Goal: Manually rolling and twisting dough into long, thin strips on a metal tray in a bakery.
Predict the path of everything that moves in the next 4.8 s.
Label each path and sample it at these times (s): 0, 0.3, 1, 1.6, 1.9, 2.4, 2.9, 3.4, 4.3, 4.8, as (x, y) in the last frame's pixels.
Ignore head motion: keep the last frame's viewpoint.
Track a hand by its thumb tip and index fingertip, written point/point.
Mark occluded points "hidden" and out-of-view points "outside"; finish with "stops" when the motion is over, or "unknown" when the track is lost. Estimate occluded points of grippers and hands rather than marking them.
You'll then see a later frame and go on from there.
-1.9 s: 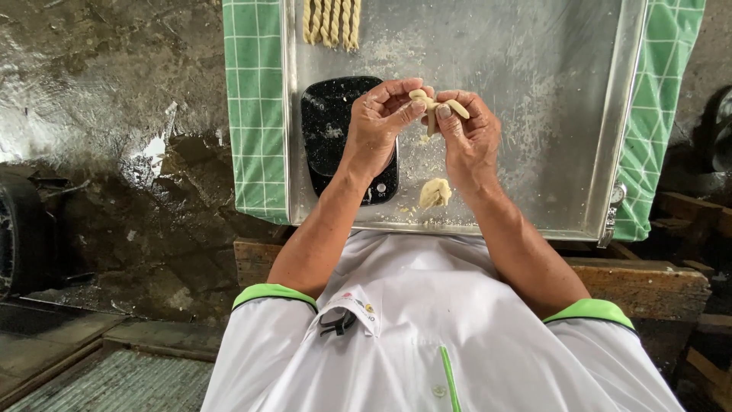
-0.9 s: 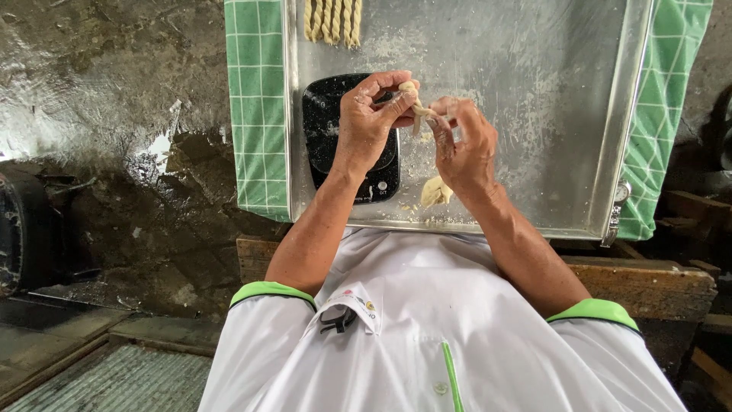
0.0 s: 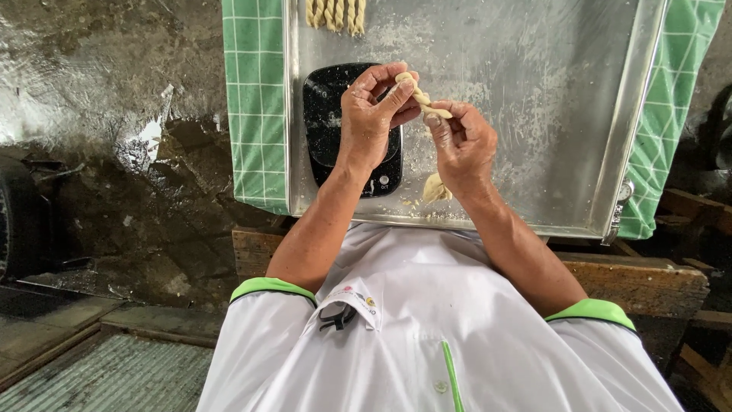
twisted dough strip: (422, 100) (423, 100) (421, 96) (421, 96) (414, 102) (421, 114) (428, 101) (425, 108) (405, 94) (397, 80)
left hand: (409, 85)/(406, 70) (407, 86)/(405, 71) (407, 81)/(404, 67) (410, 75)/(407, 58) (415, 89)/(407, 59) (410, 106)/(425, 100) (410, 126)/(409, 112) (389, 125)/(404, 115) (391, 118)/(383, 101) (369, 105)/(375, 97)
right hand: (433, 116)/(434, 109) (435, 114)/(454, 106) (410, 128)/(434, 101) (423, 122)/(429, 114) (442, 129)/(432, 105) (436, 97)/(433, 99) (455, 82)/(450, 83) (451, 84)/(445, 87) (433, 72)/(430, 76) (421, 59)/(417, 61)

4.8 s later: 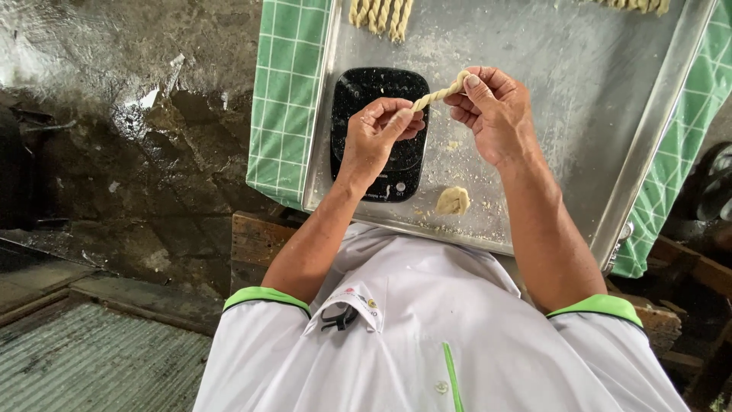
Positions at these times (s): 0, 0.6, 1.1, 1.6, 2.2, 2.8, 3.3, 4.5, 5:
twisted dough strip: (440, 94) (419, 8) stops
left hand: (410, 114)/(415, 107) (406, 44)/(404, 50) (407, 50)/(404, 40) (414, 59)/(405, 55) (404, 59)/(397, 53) (383, 56)/(386, 34) (404, 61)/(404, 44) (389, 60)/(403, 39) (346, 79)/(357, 52)
right hand: (467, 78)/(461, 79) outside outside (440, 11)/(428, 19) (415, 58)/(412, 42) (426, 55)/(425, 58) (442, 29)/(446, 49) (445, 16)/(435, 25) (418, 39)/(423, 36)

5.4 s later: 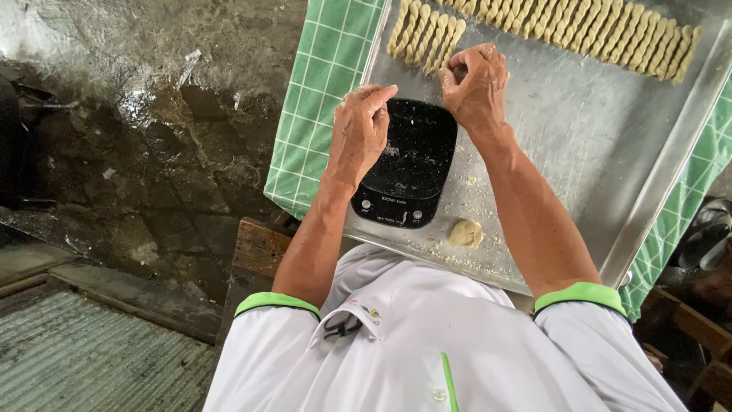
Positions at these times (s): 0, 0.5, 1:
left hand: (381, 112)/(394, 90) (389, 123)/(402, 104) (415, 175)/(429, 164)
right hand: (444, 75)/(455, 71) (459, 81)/(453, 76) (479, 129)/(473, 129)

